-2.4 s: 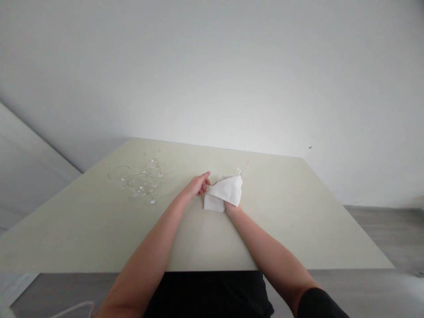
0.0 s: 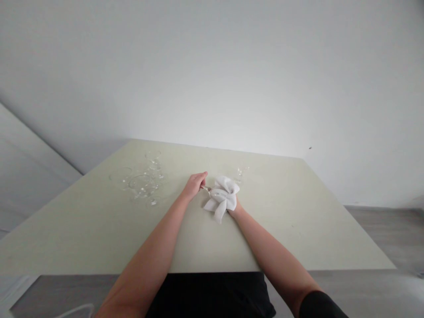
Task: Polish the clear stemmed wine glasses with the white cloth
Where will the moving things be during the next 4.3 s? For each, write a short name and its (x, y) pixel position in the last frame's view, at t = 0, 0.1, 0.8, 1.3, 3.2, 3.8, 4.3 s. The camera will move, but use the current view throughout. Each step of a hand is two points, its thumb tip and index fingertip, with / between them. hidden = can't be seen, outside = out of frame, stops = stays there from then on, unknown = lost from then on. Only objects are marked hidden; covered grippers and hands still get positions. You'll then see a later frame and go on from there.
clear stemmed wine glass: (214, 192) (214, 192) (214, 192) (215, 192) (230, 183) (232, 183) (223, 182)
left hand: (207, 173)/(203, 185) (208, 174)/(203, 185) (206, 174)/(202, 184) (207, 173)/(203, 185) (224, 189)/(218, 194) (218, 179)/(215, 186) (221, 185)/(219, 182)

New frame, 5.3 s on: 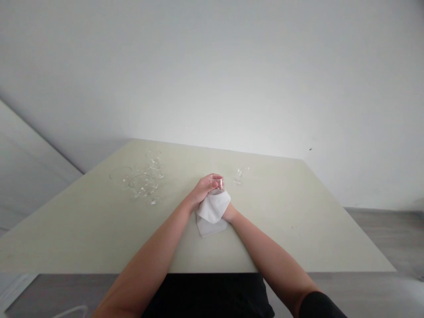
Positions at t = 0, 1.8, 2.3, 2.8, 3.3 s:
left hand: (218, 184)/(222, 180) (224, 186)/(222, 180) (213, 193)/(222, 188) (221, 191)/(224, 185) (221, 185)/(218, 177)
right hand: (206, 200)/(207, 200) (210, 186)/(212, 183) unknown

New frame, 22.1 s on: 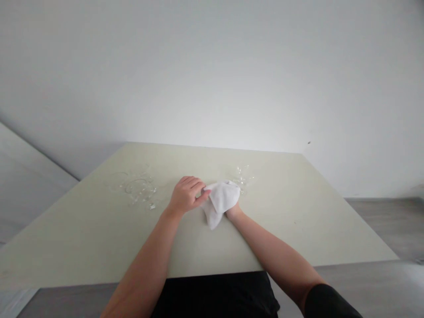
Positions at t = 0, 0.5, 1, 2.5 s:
left hand: (208, 189)/(204, 192) (198, 176)/(198, 191) (201, 182)/(199, 192) (198, 173)/(195, 189)

